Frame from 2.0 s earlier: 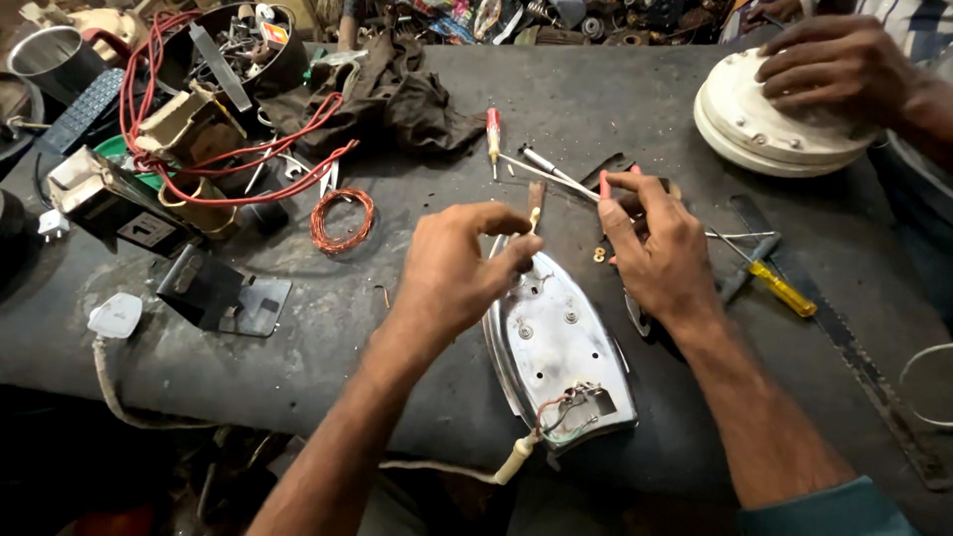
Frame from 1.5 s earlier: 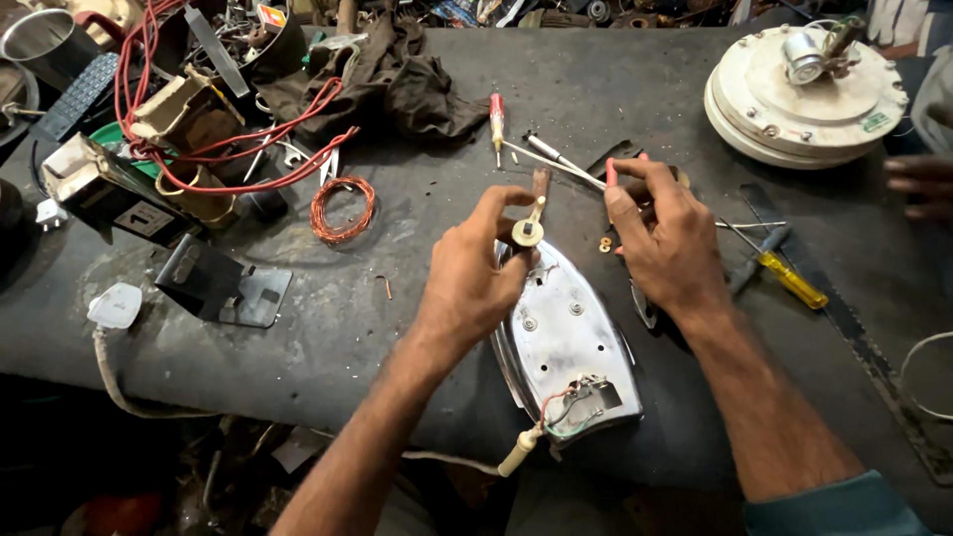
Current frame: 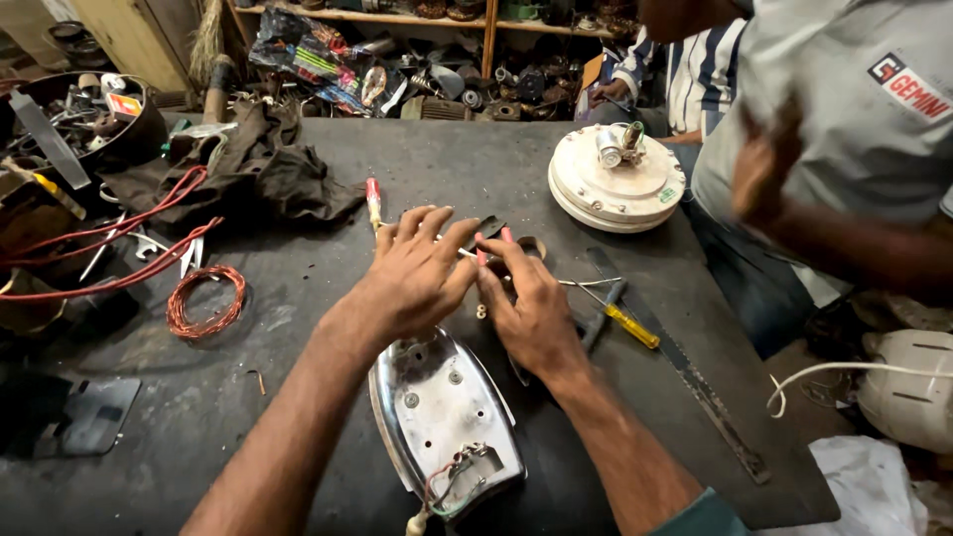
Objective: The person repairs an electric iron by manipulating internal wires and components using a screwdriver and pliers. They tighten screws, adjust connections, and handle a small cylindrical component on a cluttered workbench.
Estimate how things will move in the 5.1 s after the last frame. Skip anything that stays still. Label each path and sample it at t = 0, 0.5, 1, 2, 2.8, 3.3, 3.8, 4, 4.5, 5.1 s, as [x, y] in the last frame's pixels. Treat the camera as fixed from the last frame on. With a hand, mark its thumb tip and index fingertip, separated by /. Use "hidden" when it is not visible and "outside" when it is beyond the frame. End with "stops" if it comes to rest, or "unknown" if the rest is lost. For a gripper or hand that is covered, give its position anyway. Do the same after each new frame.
dark brown cloth: [261, 176] [261, 176] [261, 176] [261, 176] [305, 170] [207, 199] [228, 214] [236, 218] [148, 312] [148, 312]
left hand: [469, 274]/[472, 227] [464, 266]/[456, 211] [467, 264]/[452, 218] [376, 274]/[358, 267] [233, 166]/[237, 173] [58, 148]/[54, 156] [128, 195]/[135, 202] [155, 214]/[157, 205] [336, 445]/[323, 415] outside
right hand: [480, 272]/[483, 237] [487, 275]/[485, 237] [487, 274]/[485, 238] [484, 271]/[484, 250] [403, 296]/[409, 270] unknown

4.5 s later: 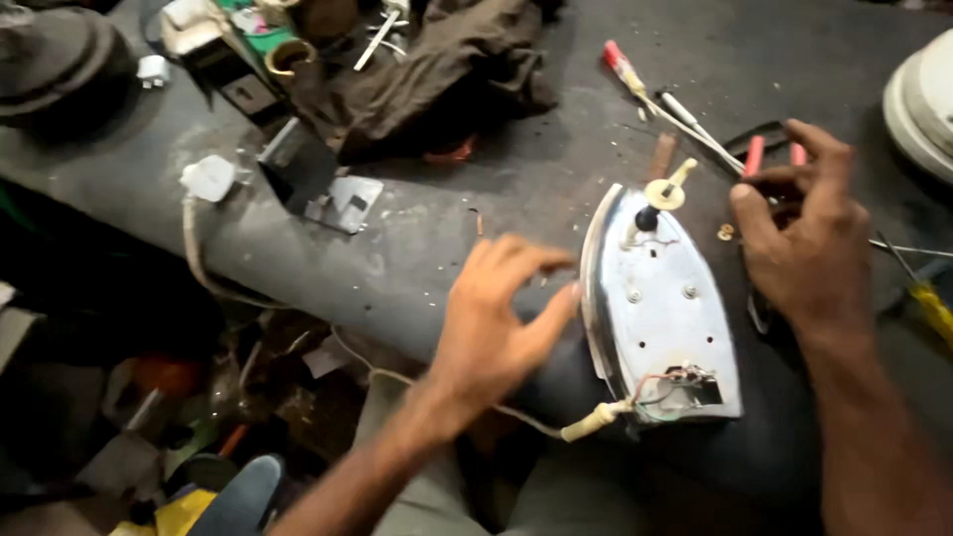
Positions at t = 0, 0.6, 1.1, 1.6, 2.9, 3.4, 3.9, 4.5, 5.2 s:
white power cord with plug: [209, 179] [209, 179] [209, 179] [204, 184] [230, 189] [551, 316] [524, 291] stops
left hand: [573, 292]/[567, 259] [570, 468]/[561, 428] [527, 443]/[496, 400] [454, 436]/[431, 412] [257, 255]/[246, 252] [515, 363]/[510, 355] [498, 357]/[504, 343] [512, 350]/[494, 334] [501, 344]/[492, 326]
right hand: [753, 193]/[803, 142] [752, 198]/[757, 186] [752, 195]/[758, 182] [747, 195]/[752, 188] [751, 193]/[758, 188] [761, 197]/[768, 184] [757, 198]/[767, 192] [757, 203]/[767, 196] [756, 204]/[765, 199]

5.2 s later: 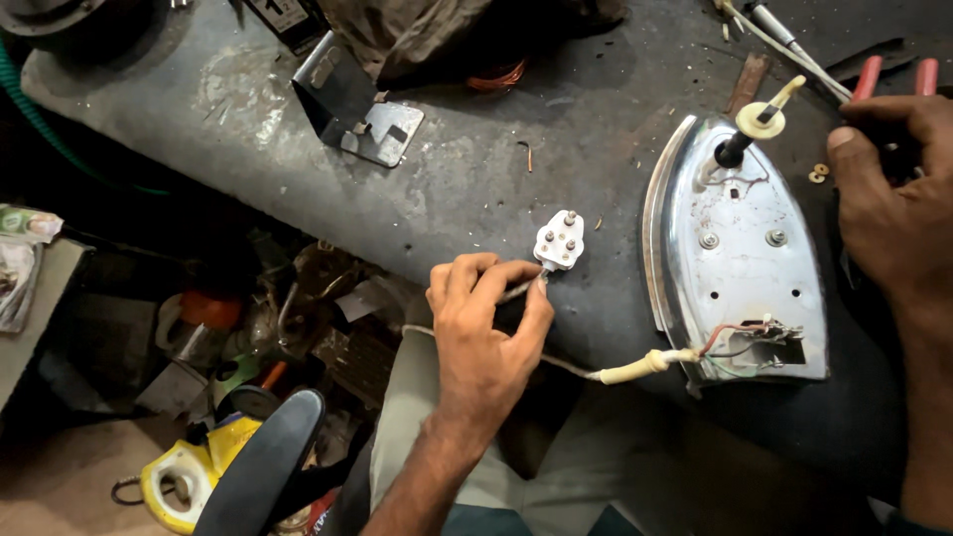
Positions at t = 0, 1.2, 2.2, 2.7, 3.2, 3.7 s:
white power cord with plug: [560, 241] [577, 241] [566, 237] [579, 269] [621, 259] [667, 277]
left hand: [542, 291]/[533, 272] [507, 316]/[485, 309] [386, 319]/[379, 321] [308, 361]/[260, 374] [827, 349]/[950, 348] [767, 188]/[883, 99]
right hand: [847, 141]/[858, 136] [841, 141]/[852, 136] [831, 145]/[842, 140] [828, 149]/[832, 142] [829, 155]/[839, 132] [853, 139]/[863, 111]

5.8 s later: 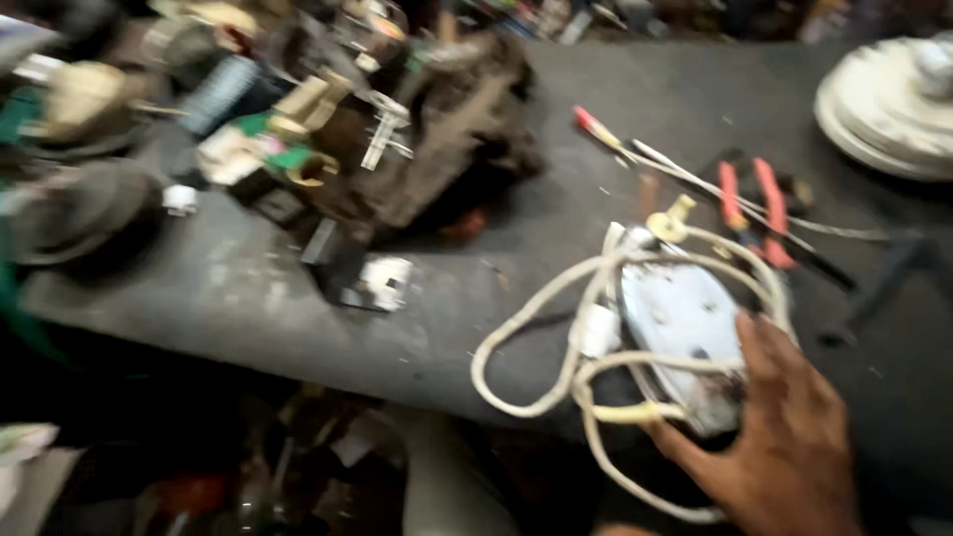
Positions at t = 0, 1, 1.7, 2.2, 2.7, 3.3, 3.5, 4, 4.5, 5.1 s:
opened electric iron: [685, 335] [695, 337] [739, 379] [705, 380] [408, 405] [208, 301] [218, 253] [222, 250] [199, 247] [199, 247]
white power cord with plug: [599, 331] [599, 331] [613, 370] [588, 395] [285, 455] [109, 320] [126, 259] [168, 217] [195, 221] [195, 221]
cream thermostat knob: [667, 226] [667, 226] [690, 255] [661, 246] [316, 269] [159, 219] [172, 177] [179, 168] [168, 163] [168, 163]
brass check valve: [316, 179] [316, 179] [316, 179] [316, 179] [316, 179] [316, 179] [316, 179] [316, 179] [316, 179] [337, 180]
left hand: outside [617, 502]/[614, 480] [644, 370]/[628, 332] [637, 405]/[625, 368] [353, 434]/[370, 384] [158, 297]/[172, 288] [172, 240]/[183, 242] [202, 228]/[180, 245] [268, 167]/[255, 148] [356, 203]/[316, 111]
right hand: [670, 431]/[752, 327] [687, 415]/[784, 303] [713, 465]/[848, 326] [737, 428]/[750, 348] [520, 496]/[537, 410] [652, 360]/[691, 318] [650, 360]/[693, 317] [636, 358]/[684, 304] [639, 354]/[689, 301] [636, 347]/[681, 284]

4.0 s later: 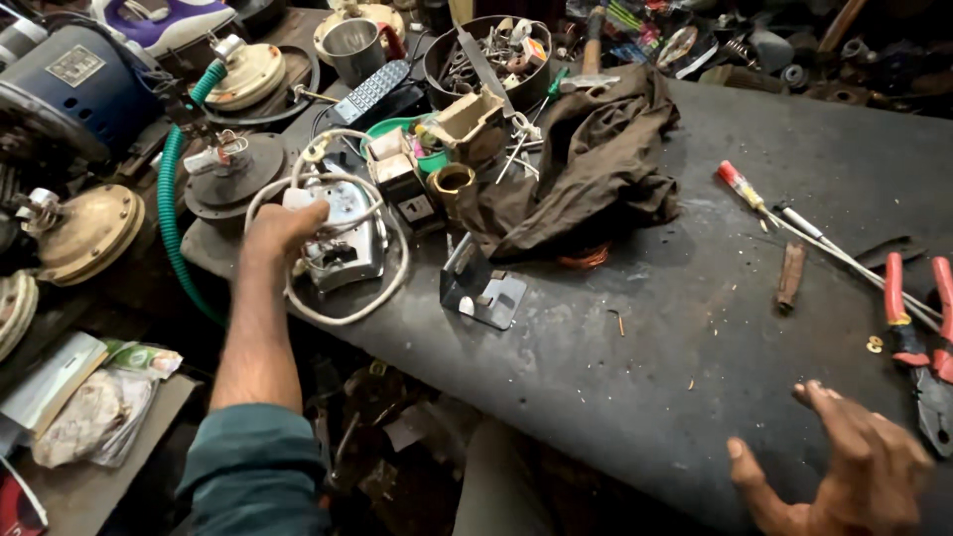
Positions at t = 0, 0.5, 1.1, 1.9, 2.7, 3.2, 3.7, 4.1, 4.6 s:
white power cord with plug: [302, 201] [348, 225] stops
brass check valve: [456, 191] [456, 191] [459, 193] [785, 463] [818, 477] [892, 495] outside outside [770, 510]
left hand: [323, 211]/[300, 223] [402, 173]/[395, 154] [466, 214]/[450, 122] [779, 516]/[803, 500] [729, 437]/[745, 417] [679, 442]/[704, 421] outside/[725, 452] outside/[781, 499] outside/[754, 459]
right hand: [743, 437]/[819, 397] [747, 433]/[824, 394] [749, 428]/[824, 379] [730, 475]/[817, 396] [739, 476]/[811, 402] [817, 489]/[865, 418] outside/[757, 484] outside/[752, 529] outside

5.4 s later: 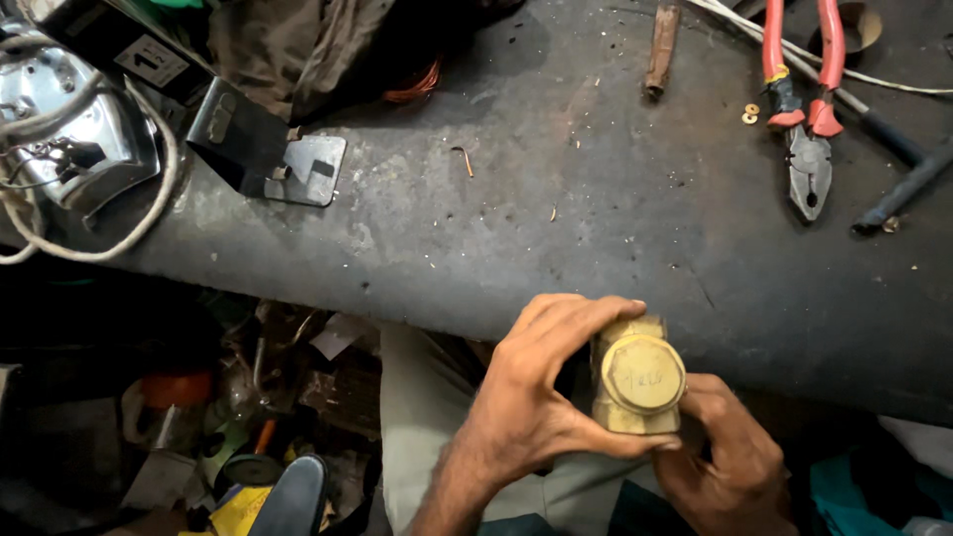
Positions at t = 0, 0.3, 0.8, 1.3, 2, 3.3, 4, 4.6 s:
brass check valve: [637, 378] [643, 316] [640, 319] [631, 326] [665, 356] [656, 286] [668, 279] [649, 286]
left hand: [667, 442]/[632, 307] [687, 375]/[619, 272] [641, 337]/[616, 266] [643, 372]/[616, 272] [661, 428]/[653, 289] [665, 356]/[657, 242] [655, 342]/[724, 287] [662, 373]/[669, 260]
right hand: [652, 419]/[671, 390] [667, 409]/[730, 374] [665, 404]/[699, 351] [657, 396]/[704, 360] [693, 384]/[710, 357] [692, 356]/[694, 342] [690, 362]/[694, 346] [697, 104]/[654, 76]

